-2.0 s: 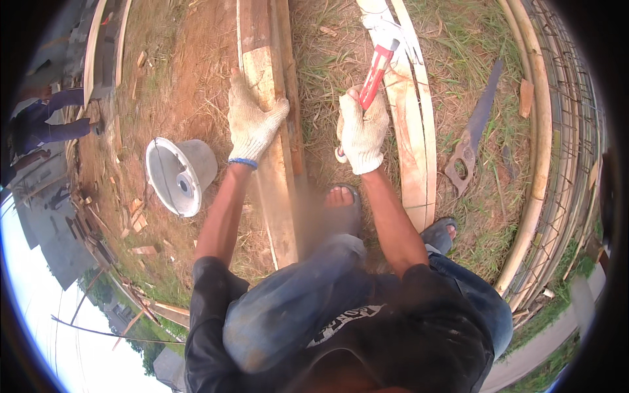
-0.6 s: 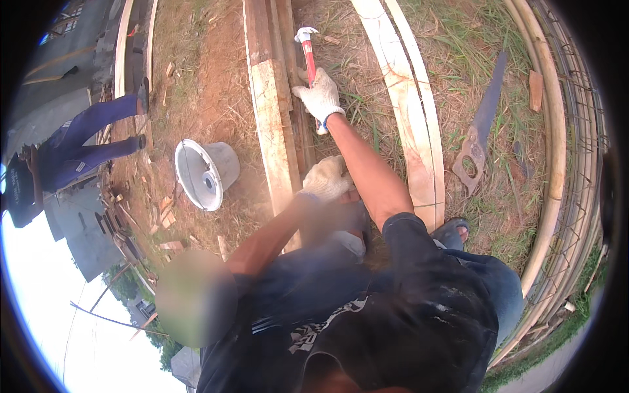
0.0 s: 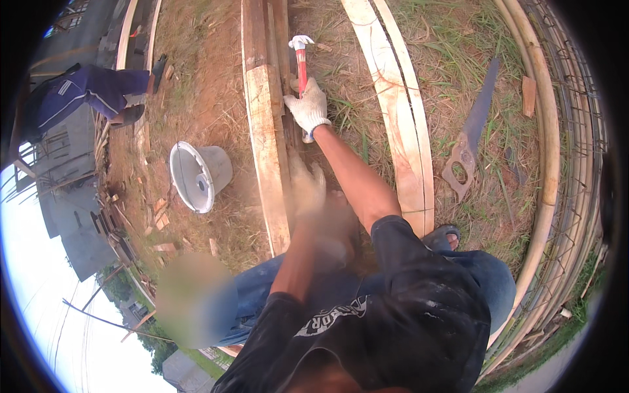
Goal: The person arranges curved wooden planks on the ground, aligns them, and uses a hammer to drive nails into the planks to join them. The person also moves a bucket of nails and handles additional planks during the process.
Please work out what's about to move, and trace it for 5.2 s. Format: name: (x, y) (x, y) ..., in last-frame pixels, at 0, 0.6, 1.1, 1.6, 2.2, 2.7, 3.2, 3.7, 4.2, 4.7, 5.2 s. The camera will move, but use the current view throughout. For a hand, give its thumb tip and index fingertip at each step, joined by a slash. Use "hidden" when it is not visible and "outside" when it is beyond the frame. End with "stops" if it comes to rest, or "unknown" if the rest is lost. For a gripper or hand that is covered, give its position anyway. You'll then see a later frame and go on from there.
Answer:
claw hammer with red handle: (302, 67) (310, 64) (334, 68) (311, 86) (308, 89) (313, 96) (317, 80) (326, 61) (393, 53) (378, 101) (310, 94)
left hand: (314, 161)/(286, 145) (303, 143)/(295, 137) (308, 136)/(302, 137) (296, 136)/(301, 131) (307, 134)/(301, 128) (309, 143)/(301, 136) (308, 145)/(295, 127) (308, 148)/(296, 129) (310, 147)/(300, 133) (315, 145)/(302, 127) (314, 142)/(298, 126)
right hand: (285, 96)/(299, 86) (290, 98)/(303, 85) (323, 83)/(324, 88) (302, 98)/(305, 108) (309, 116)/(316, 119) (316, 118)/(327, 118) (316, 108)/(324, 107) (315, 95)/(323, 98) (321, 89)/(329, 94) (322, 105)/(328, 108) (310, 112)/(320, 115)

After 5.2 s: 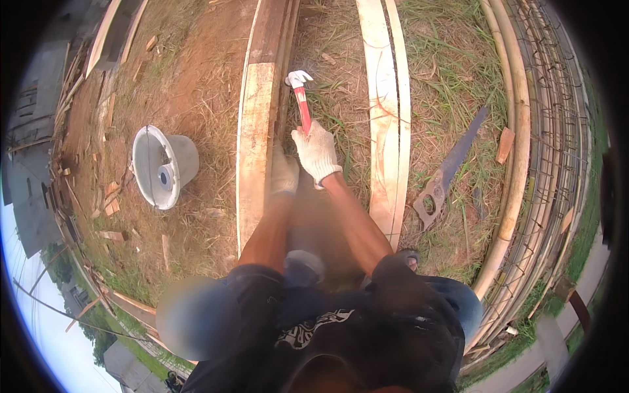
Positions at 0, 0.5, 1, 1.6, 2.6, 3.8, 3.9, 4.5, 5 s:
claw hammer with red handle: (302, 102) (329, 76) (386, 116) (299, 93) (346, 107) (364, 114) (368, 113) (345, 110) (358, 108)
left hand: (292, 151)/(277, 132) (290, 155)/(274, 137) (291, 154)/(272, 132) (298, 147)/(270, 131) (316, 222)/(319, 204) (170, 149)/(167, 147) (171, 145)/(166, 144) (157, 151)/(155, 150) (114, 129)/(112, 121)
right hand: (299, 122)/(306, 126) (308, 112)/(313, 119) (310, 112)/(315, 120) (290, 121)/(301, 126) (330, 125)/(335, 133) (345, 124)/(349, 132) (348, 126)/(351, 133) (331, 127)/(336, 134) (333, 126)/(339, 131)

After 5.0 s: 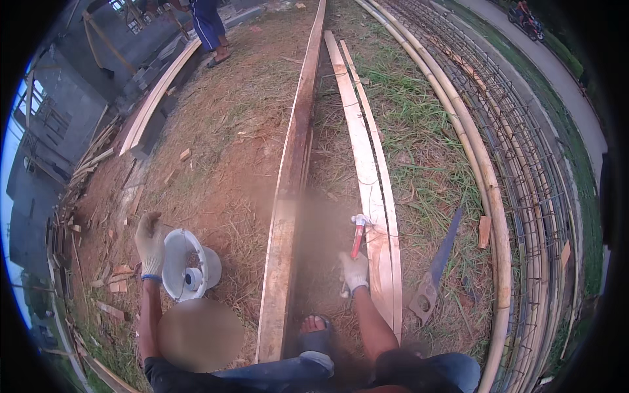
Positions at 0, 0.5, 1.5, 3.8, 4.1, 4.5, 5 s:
claw hammer with red handle: (358, 239) (340, 236) (317, 239) (317, 281) (317, 277) (318, 279) (327, 272)
small metal nail: (161, 225) (314, 266) hidden hidden hidden hidden hidden
left hand: (162, 227)/(161, 220) (311, 268)/(311, 262) (314, 277)/(302, 263) (298, 267)/(295, 265) (297, 266)/(294, 264) (299, 267)/(295, 264) (311, 287)/(287, 273)
right hand: (339, 256)/(344, 259) (323, 266)/(320, 258) (305, 266)/(306, 265) (321, 299)/(329, 300) (320, 295)/(328, 298) (318, 297)/(325, 299) (325, 294)/(327, 293)

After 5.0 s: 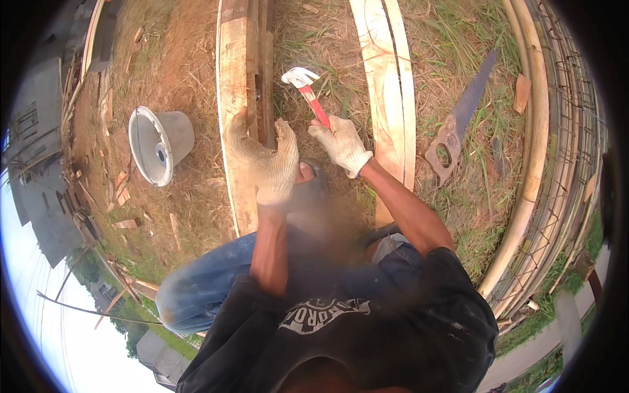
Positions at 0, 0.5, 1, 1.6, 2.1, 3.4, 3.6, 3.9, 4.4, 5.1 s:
claw hammer with red handle: (312, 99) (287, 116) (287, 98) (325, 115) (285, 120) (304, 113) (298, 113) (284, 124) (287, 129) (279, 109)
left hand: (283, 122)/(243, 107) (236, 119)/(241, 116) (233, 123)/(240, 117) (234, 122)/(241, 117) (232, 125)/(240, 118) (250, 129)/(231, 117) (251, 135)/(230, 124) (250, 137)/(226, 124) stops
right hand: (310, 129)/(315, 128) (285, 145)/(295, 148) (284, 131)/(294, 135) (291, 142)/(301, 139) (288, 145)/(298, 146) (299, 138)/(308, 135) (292, 141)/(302, 135) (291, 147)/(297, 140) (291, 152)/(299, 148) (282, 132)/(294, 139)

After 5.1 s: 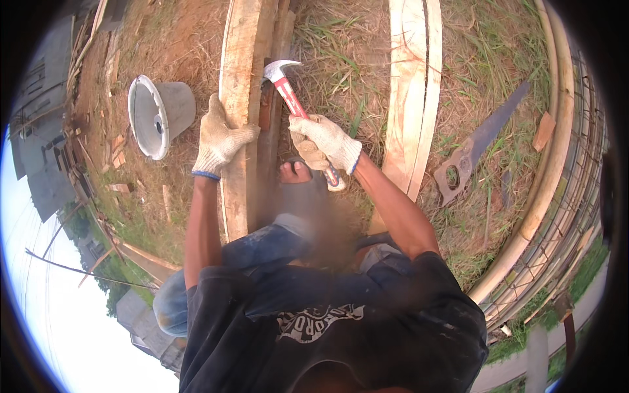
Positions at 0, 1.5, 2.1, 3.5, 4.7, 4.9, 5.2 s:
claw hammer with red handle: (290, 97) (317, 90) (318, 100) (297, 89) (300, 82) stops
left hand: (256, 127)/(231, 103) (258, 124)/(234, 99) (258, 126)/(235, 98) (276, 122)/(257, 92) (265, 105)/(230, 85) stops
right hand: (290, 123)/(301, 133) (307, 120)/(310, 125) (307, 130)/(315, 126) (309, 116)/(324, 116) (331, 106)/(312, 77) (333, 102)/(311, 76) (335, 97)/(313, 75)

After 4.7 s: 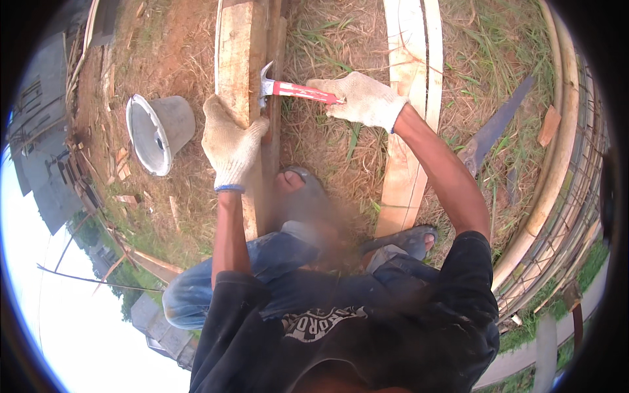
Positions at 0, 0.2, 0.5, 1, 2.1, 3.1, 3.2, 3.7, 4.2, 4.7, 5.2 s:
claw hammer with red handle: (297, 91) (297, 91) (295, 87) (293, 97) (330, 111) (346, 137) (299, 126) (314, 112) (335, 136) (291, 115) (356, 138)
left hand: (262, 120)/(225, 101) (262, 122)/(222, 101) (260, 122)/(220, 101) (297, 161)/(269, 136) (286, 145)/(284, 148) (285, 148)/(276, 142) (284, 149)/(272, 141) (285, 147)/(280, 145) (286, 147)/(284, 148) (282, 148)/(273, 142) (284, 150)/(272, 145)
right hand: (330, 114)/(309, 85) (332, 110)/(308, 83) (334, 104)/(309, 82) (311, 126)/(315, 113) (316, 148)/(325, 139) (308, 158)/(317, 150) (305, 159)/(316, 154) (307, 154)/(316, 147) (304, 153)/(315, 145) (297, 148)/(308, 141) (312, 146)/(319, 140)

